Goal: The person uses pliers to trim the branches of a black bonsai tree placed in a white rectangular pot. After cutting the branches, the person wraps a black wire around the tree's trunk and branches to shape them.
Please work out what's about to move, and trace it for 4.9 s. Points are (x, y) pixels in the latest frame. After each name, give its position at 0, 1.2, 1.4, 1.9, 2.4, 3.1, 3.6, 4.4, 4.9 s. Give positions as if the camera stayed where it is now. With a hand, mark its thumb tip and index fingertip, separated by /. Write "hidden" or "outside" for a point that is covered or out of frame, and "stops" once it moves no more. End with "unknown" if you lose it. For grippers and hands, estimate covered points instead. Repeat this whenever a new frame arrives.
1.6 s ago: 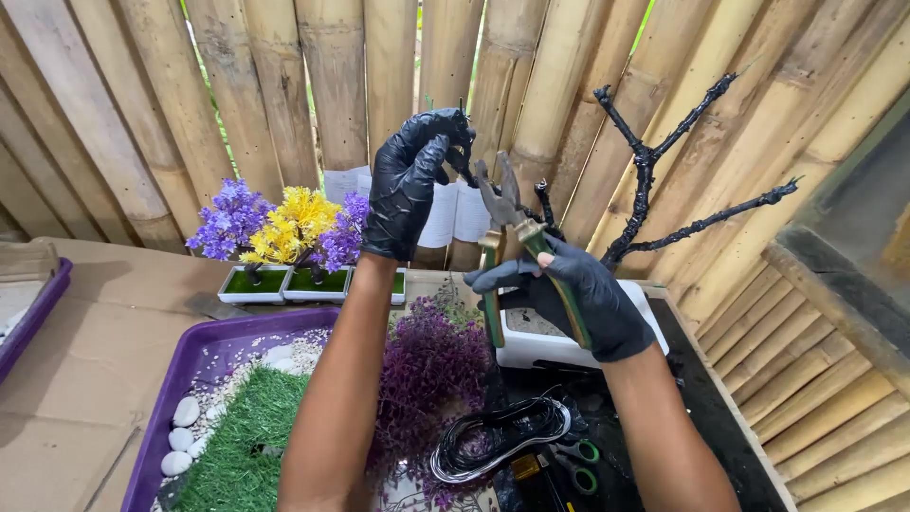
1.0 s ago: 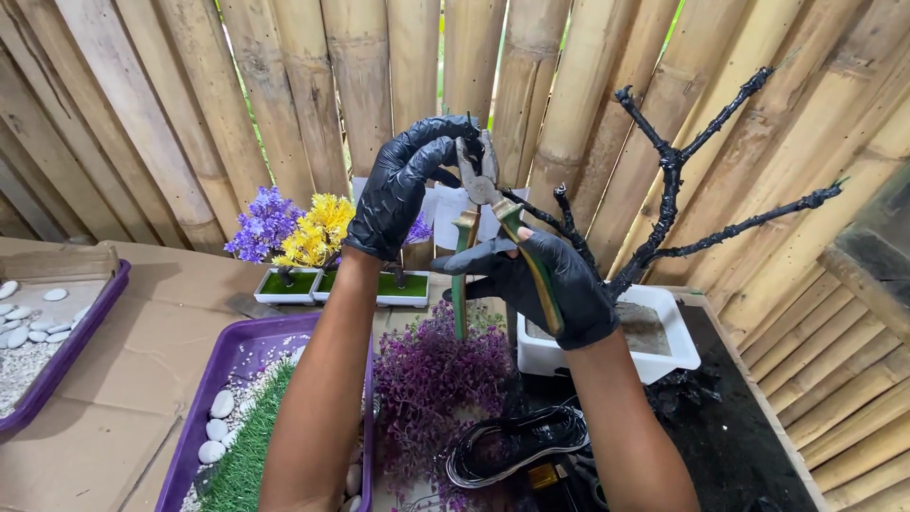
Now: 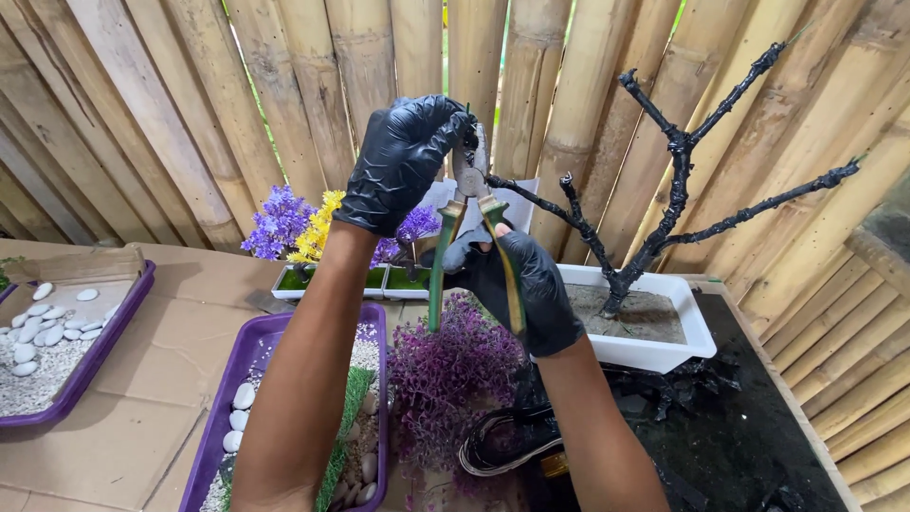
green and yellow handled pliers: (472, 199) (514, 249) (582, 205) (581, 74) (527, 70) (519, 72) (530, 70) (578, 65) (751, 189)
left hand: (467, 111)/(474, 124) (480, 131)/(467, 100) (490, 115)/(485, 97) (479, 117)/(491, 107) (475, 134)/(481, 124) (478, 140)/(483, 135) (486, 141)/(481, 133) (470, 130)/(478, 109) (480, 116)/(479, 108)
right hand: (499, 231)/(486, 241) (514, 282)/(503, 276) (584, 247)/(583, 239) (628, 75)/(621, 87) (536, 53)/(569, 68) (527, 41)/(566, 59) (524, 55)/(562, 55) (605, 68)/(588, 65) (720, 199)/(721, 169)

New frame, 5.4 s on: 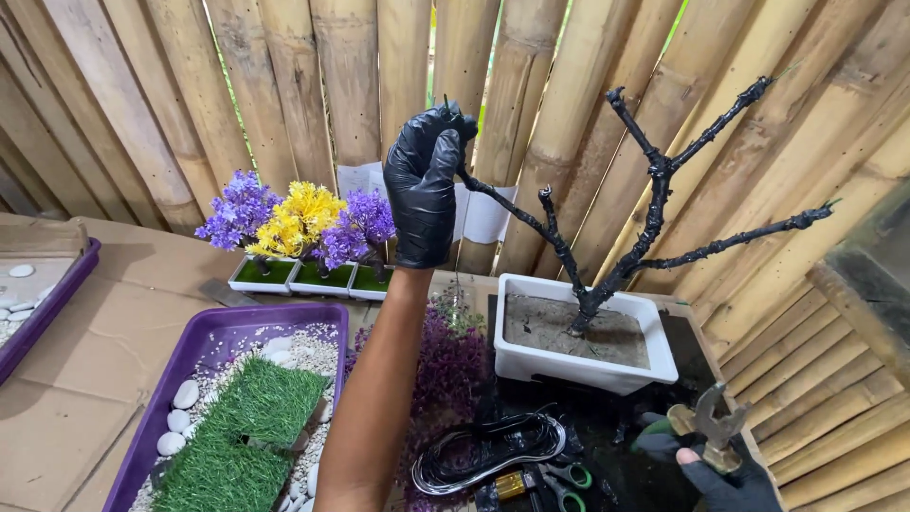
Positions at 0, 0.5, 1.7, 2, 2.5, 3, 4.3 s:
green and yellow handled pliers: (707, 434) (487, 277) (482, 256) (577, 135) (523, 114) stops
left hand: (450, 134)/(450, 111) (438, 129)/(450, 112) (443, 132)/(445, 114) (441, 138)/(454, 124) (439, 146)/(445, 123) (435, 145)/(447, 128) (440, 146)/(451, 135)
right hand: (679, 448)/(698, 412) (472, 292)/(453, 271) (442, 277)/(450, 266) (581, 150)/(600, 161) (555, 118)/(549, 132) (548, 110)/(554, 128) (544, 80)/(527, 87)

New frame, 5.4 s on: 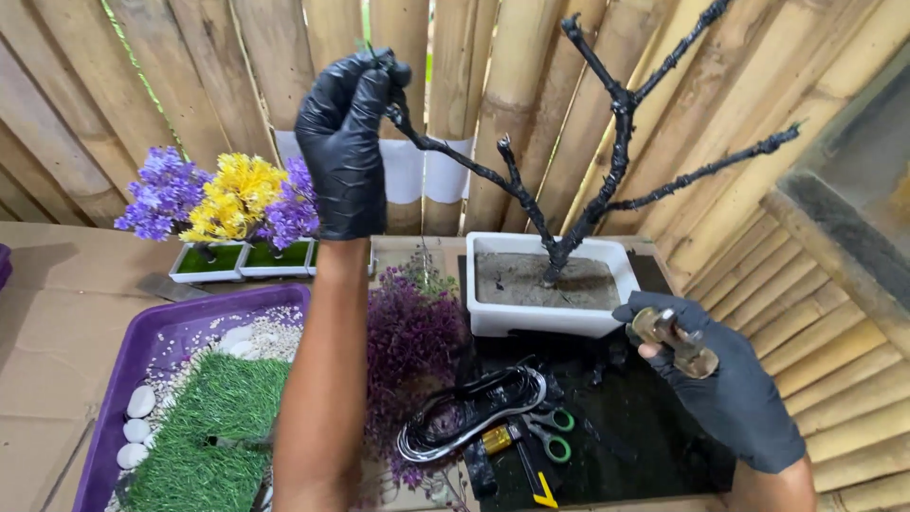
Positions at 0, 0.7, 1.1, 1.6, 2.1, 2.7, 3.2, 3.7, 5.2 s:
green and yellow handled pliers: (677, 346) (657, 409) (644, 410) (641, 408) stops
left hand: (382, 75)/(380, 57) (403, 61)/(404, 53) (402, 66)/(408, 50) (401, 68)/(411, 47) (396, 83)/(392, 68) (386, 73)/(392, 71) (383, 81)/(384, 71) (383, 94)/(371, 58) (368, 103)/(365, 75)
right hand: (637, 342)/(626, 311) (683, 415)/(665, 394) (649, 416)/(654, 417) (634, 430)/(650, 413) (631, 424)/(640, 393) (631, 425)/(641, 392) (630, 423)/(640, 390) (629, 423)/(640, 393) (633, 433)/(646, 394)

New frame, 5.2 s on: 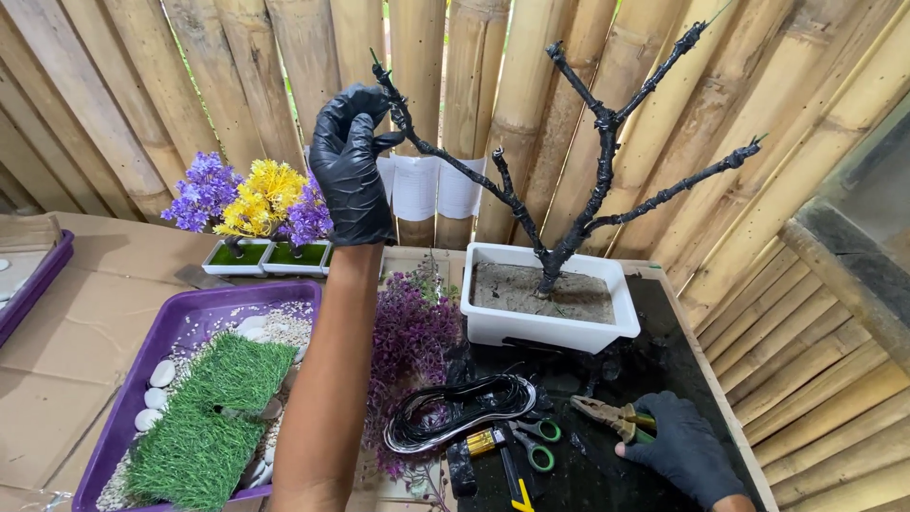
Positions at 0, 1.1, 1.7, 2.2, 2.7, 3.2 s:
yellow lighter: (483, 441) (483, 441) (483, 441) (483, 441) (486, 437) (404, 328)
left hand: (365, 114)/(363, 91) (364, 92)/(374, 88) (396, 255)/(402, 255) (483, 437)/(476, 418) (468, 442)/(474, 430) (425, 334)/(418, 328)

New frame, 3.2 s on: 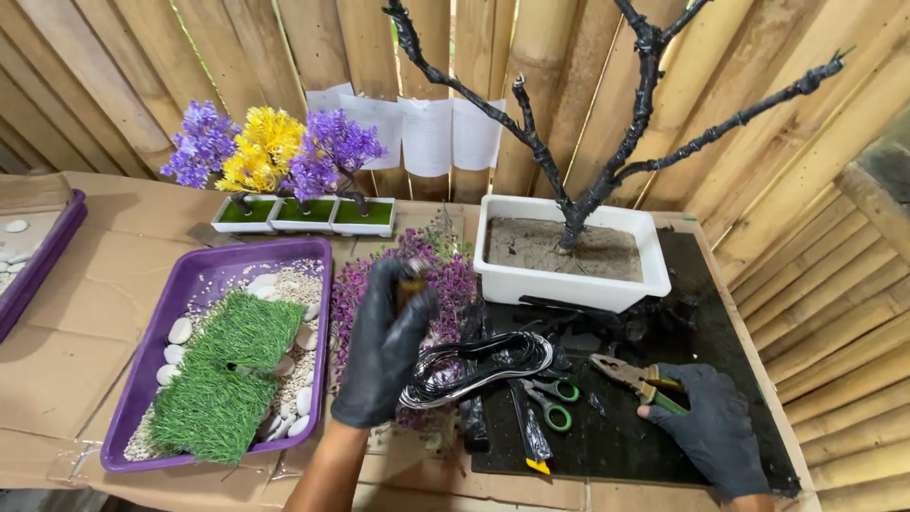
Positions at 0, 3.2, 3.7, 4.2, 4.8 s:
yellow lighter: (409, 284) (308, 81) (282, 100) (248, 80) (268, 49)
left hand: (431, 292)/(423, 285) (310, 75)/(323, 77) (259, 78)/(271, 69) (208, 79)/(238, 55) (216, 40)/(246, 20)

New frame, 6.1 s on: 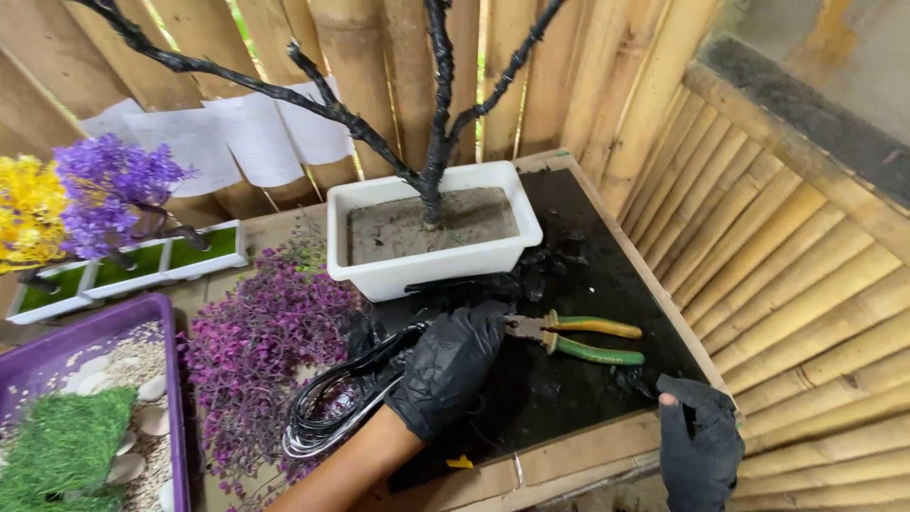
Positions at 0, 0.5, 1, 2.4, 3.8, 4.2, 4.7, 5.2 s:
black plastic strip: (438, 429) (438, 429) (438, 429) (343, 425) (338, 129) (362, 131) (376, 109) (375, 96)
right hand: (669, 398)/(669, 385) (810, 472)/(768, 448) (680, 430)/(670, 423) (365, 453)/(365, 417) (404, 109)/(406, 124) (422, 97)/(423, 110) (421, 78)/(415, 72) (421, 85)/(420, 78)

